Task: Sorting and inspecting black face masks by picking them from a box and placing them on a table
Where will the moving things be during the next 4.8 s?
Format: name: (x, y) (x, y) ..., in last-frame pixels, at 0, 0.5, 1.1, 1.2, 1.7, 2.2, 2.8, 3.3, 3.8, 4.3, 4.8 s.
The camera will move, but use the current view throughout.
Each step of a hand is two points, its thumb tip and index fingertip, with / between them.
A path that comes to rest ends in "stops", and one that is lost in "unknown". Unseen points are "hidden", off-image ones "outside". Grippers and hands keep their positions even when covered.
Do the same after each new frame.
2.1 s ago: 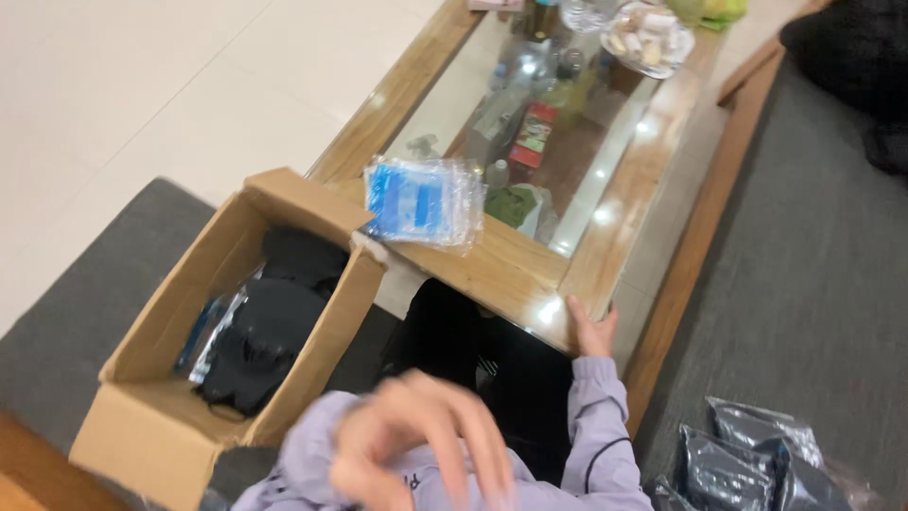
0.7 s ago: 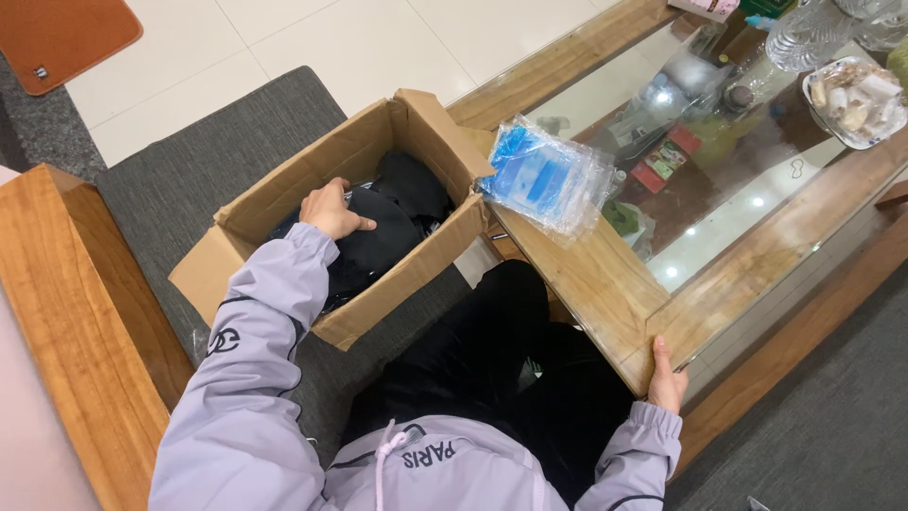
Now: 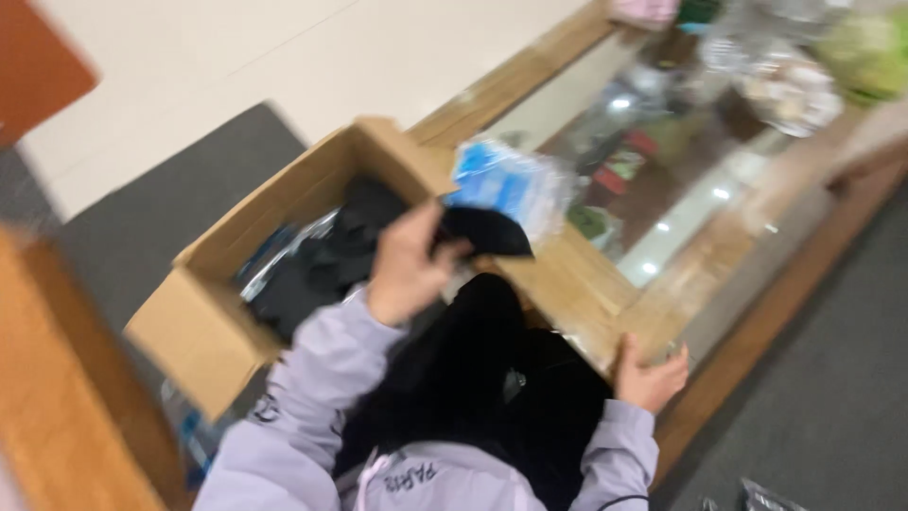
stack of black face masks: (480, 231) (632, 320) (614, 327) (623, 306) (550, 314) (548, 313) (531, 308) (521, 308) (519, 312) (538, 320) (530, 326)
black face mask: hidden hidden hidden hidden hidden hidden (567, 307) (636, 329) (639, 331) (651, 339) (651, 339)
left hand: (464, 245)/(456, 214) (609, 322)/(629, 291) (579, 323)/(614, 292) (577, 324)/(593, 279) (558, 333)/(553, 317) (550, 330)/(547, 310) (548, 336)/(538, 308) (524, 330)/(522, 298) (525, 337)/(522, 303) (537, 343)/(539, 317) (535, 346)/(536, 329)
right hand: (627, 337)/(678, 345) (606, 322)/(641, 307) (599, 329)/(619, 314) (609, 325)/(632, 316) (557, 333)/(582, 315) (564, 342)/(583, 326) (582, 333)/(590, 335) (642, 353)/(661, 358) (643, 354)/(662, 348) (565, 340)/(590, 320) (563, 326)/(569, 321)

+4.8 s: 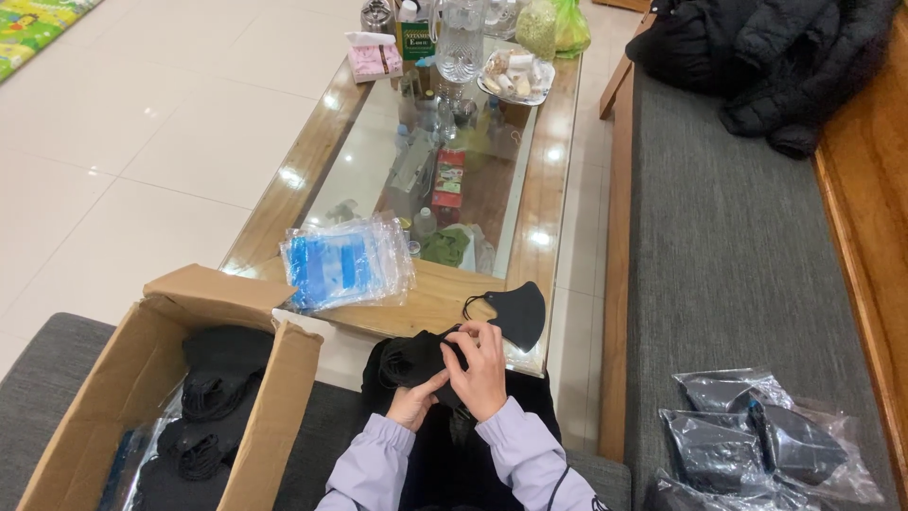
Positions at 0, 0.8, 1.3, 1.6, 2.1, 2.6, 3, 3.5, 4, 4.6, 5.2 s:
black face mask: hidden hidden hidden hidden hidden hidden (431, 343) (437, 342) (510, 307) stops
left hand: (446, 372)/(443, 356) (435, 365)/(424, 343) (435, 363)/(424, 341) (434, 363)/(423, 340) (435, 369)/(430, 345) (438, 369)/(433, 348) (437, 371)/(433, 355) (440, 367)/(438, 353) (435, 361)/(428, 346) (430, 365)/(422, 346) (438, 372)/(435, 350)
right hand: (446, 343)/(448, 336) (517, 333)/(520, 330) (528, 334)/(547, 316) (525, 332)/(536, 317) (450, 361)/(461, 325) (456, 361)/(461, 329) (454, 359)/(452, 356) (464, 351)/(463, 343) (530, 324)/(538, 319) (523, 327)/(533, 312) (456, 352)/(465, 325)

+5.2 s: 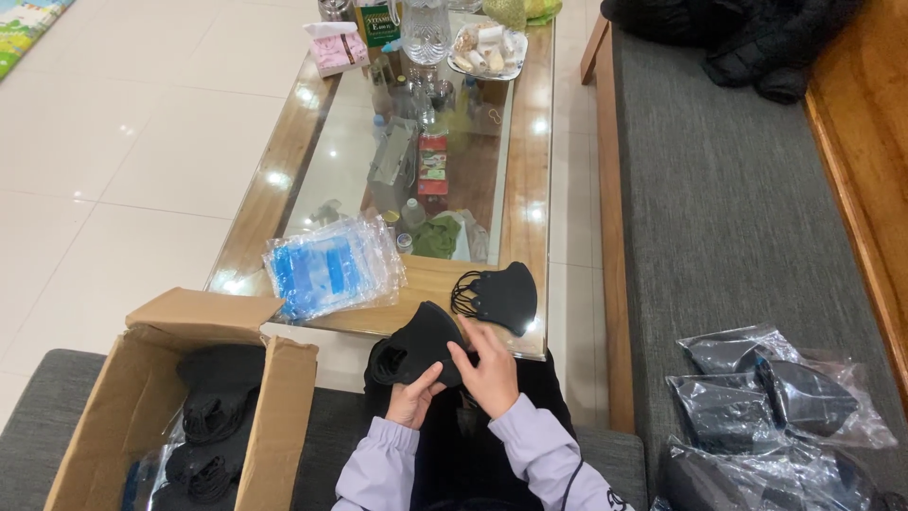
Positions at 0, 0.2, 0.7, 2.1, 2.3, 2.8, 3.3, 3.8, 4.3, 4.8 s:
black face mask: hidden hidden (433, 342) (502, 298) stops
right hand: (453, 344)/(459, 316) (452, 347)/(455, 318) (450, 350)/(456, 345) outside outside outside outside (441, 387)/(431, 372) (436, 342)/(431, 317) (444, 347)/(436, 340)

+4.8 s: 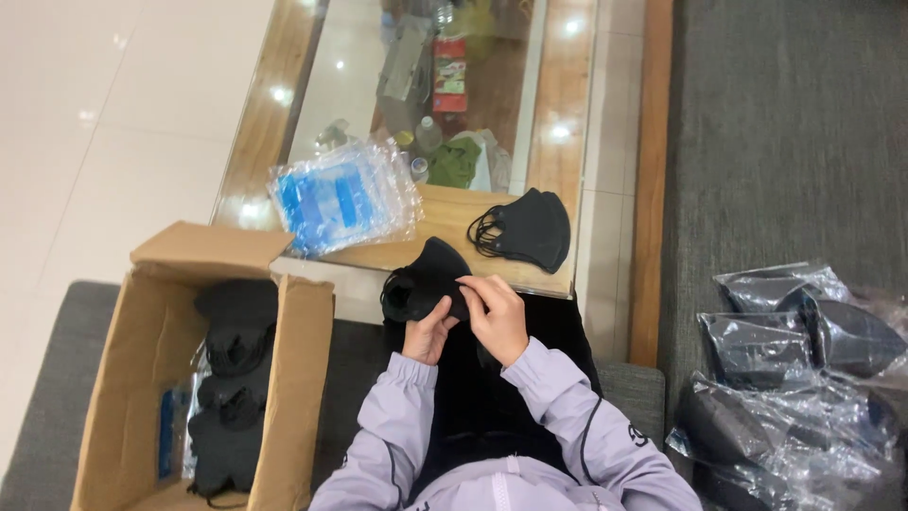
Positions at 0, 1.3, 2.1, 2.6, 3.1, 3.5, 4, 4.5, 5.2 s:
black face mask: hidden hidden hidden hidden (442, 270) (458, 268) (529, 231) (525, 235) (537, 237)
right hand: (465, 286)/(456, 278) (547, 244)/(553, 223) (471, 279)/(473, 252) (471, 284)/(470, 254) (467, 285)/(465, 278) (491, 271)/(491, 266) (551, 247)/(560, 237) (548, 248)/(557, 232) (459, 281)/(469, 244)

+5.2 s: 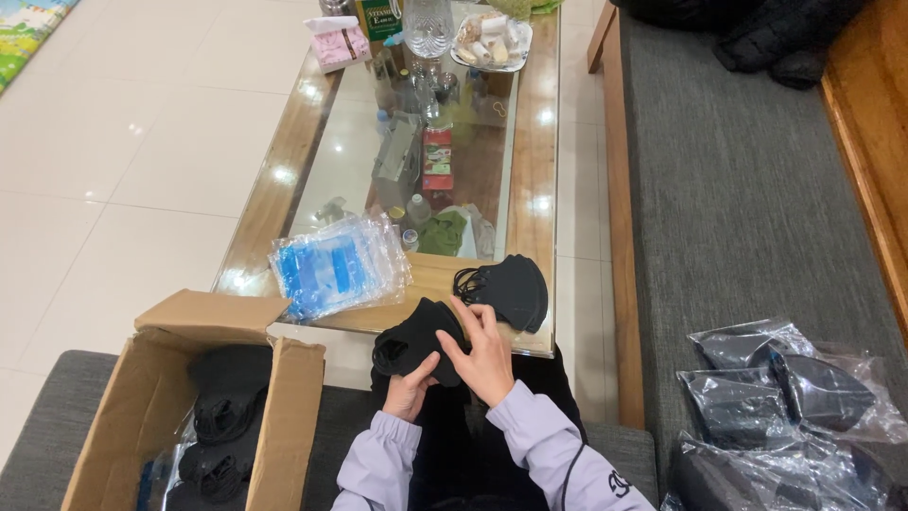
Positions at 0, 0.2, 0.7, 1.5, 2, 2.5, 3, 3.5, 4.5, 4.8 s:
left hand: (437, 357)/(429, 338) (444, 360)/(435, 340) (445, 361)/(437, 343) (432, 349)/(420, 332) (429, 347)/(418, 333) (424, 346)/(416, 328) (439, 346)/(431, 332) (456, 356)/(454, 342) (451, 350)/(443, 338) (454, 353)/(446, 343)
right hand: (442, 333)/(450, 298) (441, 327)/(440, 299) (440, 327)/(445, 321) (524, 301)/(526, 294) (523, 302)/(534, 290) (516, 299)/(520, 278) (518, 294)/(522, 275) (466, 338)/(471, 303) (460, 341)/(465, 333) (465, 340)/(462, 334)

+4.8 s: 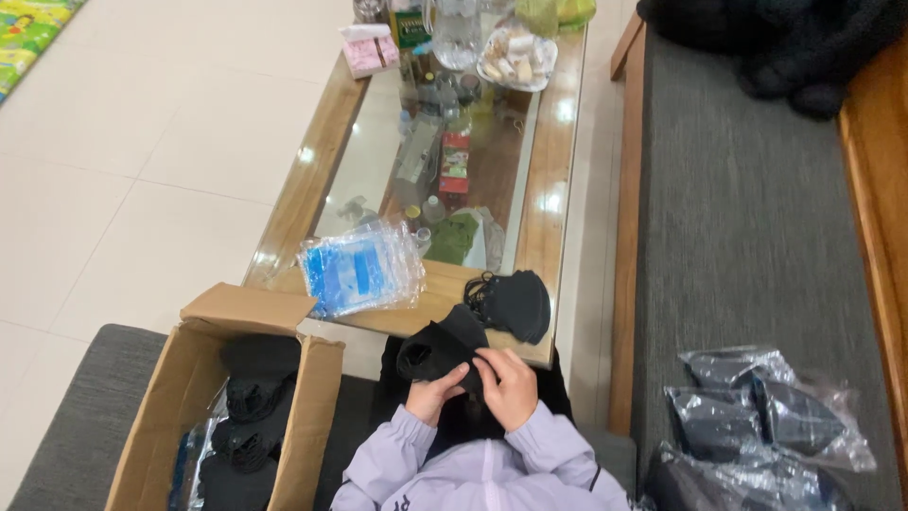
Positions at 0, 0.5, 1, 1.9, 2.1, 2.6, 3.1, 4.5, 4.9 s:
stack of black face masks: (433, 355) (422, 351) (433, 352) (442, 353) (444, 353) (450, 360) (456, 374) (423, 355) (429, 355)
black face mask: (454, 342) (519, 299) (517, 303) (513, 301) (516, 302) (516, 302) (516, 302) hidden hidden
left hand: (465, 366)/(458, 354) (446, 359)/(432, 359) (460, 361)/(442, 358) (460, 366)/(454, 352) (461, 366)/(455, 352) (468, 377)/(464, 360) (477, 389)/(471, 367) (447, 365)/(430, 375) (455, 364)/(428, 377)
right hand: (478, 358)/(476, 352) (529, 324)/(535, 318) (527, 327)/(548, 320) (517, 324)/(529, 304) (507, 329)/(513, 309) (477, 357)/(486, 321) (485, 346)/(485, 336) (527, 324)/(529, 319) (531, 327)/(548, 318)

